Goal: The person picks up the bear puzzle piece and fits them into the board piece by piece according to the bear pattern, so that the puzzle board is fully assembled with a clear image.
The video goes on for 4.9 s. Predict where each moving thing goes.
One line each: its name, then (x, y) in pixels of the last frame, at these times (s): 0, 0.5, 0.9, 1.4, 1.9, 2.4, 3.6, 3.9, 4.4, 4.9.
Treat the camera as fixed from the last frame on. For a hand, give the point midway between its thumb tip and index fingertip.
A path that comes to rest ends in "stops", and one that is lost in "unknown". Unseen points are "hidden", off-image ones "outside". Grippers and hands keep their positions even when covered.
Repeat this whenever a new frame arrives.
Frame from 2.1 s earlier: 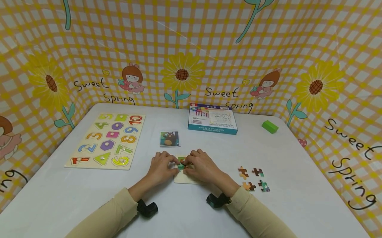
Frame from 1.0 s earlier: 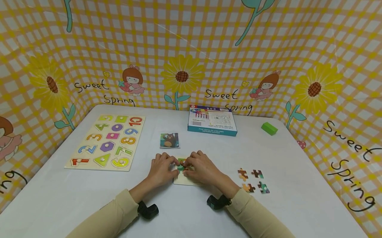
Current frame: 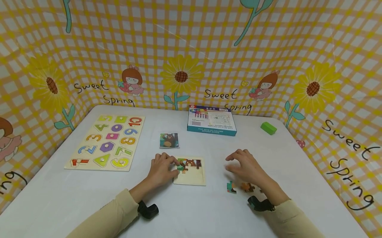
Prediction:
brown and orange bear chest jigsaw piece: (242, 173) (242, 173) (242, 173) (242, 174) (243, 173) (230, 170) (194, 170) (190, 169) stops
right hand: (236, 164) (250, 170) (254, 173) (254, 172) (254, 172) (242, 169) (206, 169) (205, 168) stops

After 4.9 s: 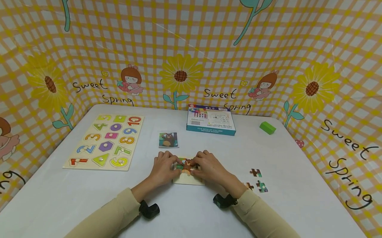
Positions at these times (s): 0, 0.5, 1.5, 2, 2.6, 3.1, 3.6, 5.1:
dark brown and teal jigsaw edge piece: (255, 172) (255, 172) (255, 172) (255, 172) (256, 172) (256, 172) (256, 172) (233, 167)
right hand: (202, 169) (201, 168) (202, 169) (222, 166) (256, 166) (266, 171) (267, 172) (246, 167)

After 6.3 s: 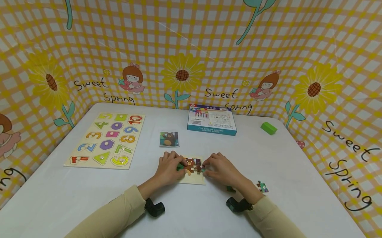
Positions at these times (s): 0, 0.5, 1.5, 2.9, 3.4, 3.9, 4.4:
left hand: (196, 167) (196, 167) (197, 167) (201, 167) (188, 170) stops

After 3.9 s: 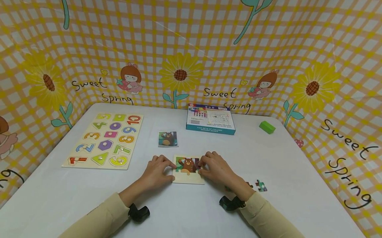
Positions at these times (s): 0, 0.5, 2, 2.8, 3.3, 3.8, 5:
teal and orange jigsaw corner piece: (229, 188) (229, 188) (230, 186) (220, 180) (197, 176) (184, 176) (180, 175)
right hand: (209, 168) (214, 168) (242, 186) (233, 181) (210, 176) (197, 175) (193, 176)

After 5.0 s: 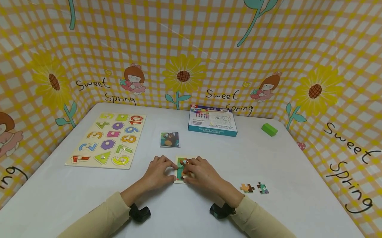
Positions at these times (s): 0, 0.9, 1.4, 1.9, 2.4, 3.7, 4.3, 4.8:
orange and brown bear belly jigsaw piece: (247, 188) (247, 188) (247, 188) (247, 188) (247, 188) (247, 188) (232, 181) (210, 176)
right hand: (195, 177) (195, 176) (205, 174) (234, 176) (252, 183) (259, 187) (246, 181) (224, 177)

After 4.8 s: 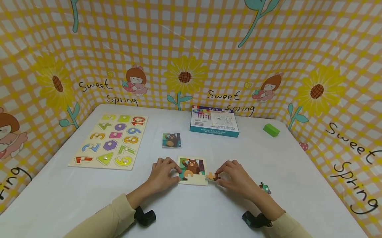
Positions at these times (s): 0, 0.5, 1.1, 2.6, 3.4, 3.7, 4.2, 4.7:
orange and brown bear belly jigsaw piece: (213, 177) (199, 177) (192, 175) stops
left hand: (191, 175) (191, 174) (190, 175) (199, 175) stops
right hand: (226, 177) (212, 177) (207, 177) (206, 177) (206, 177) (211, 177) (238, 176) (264, 183)

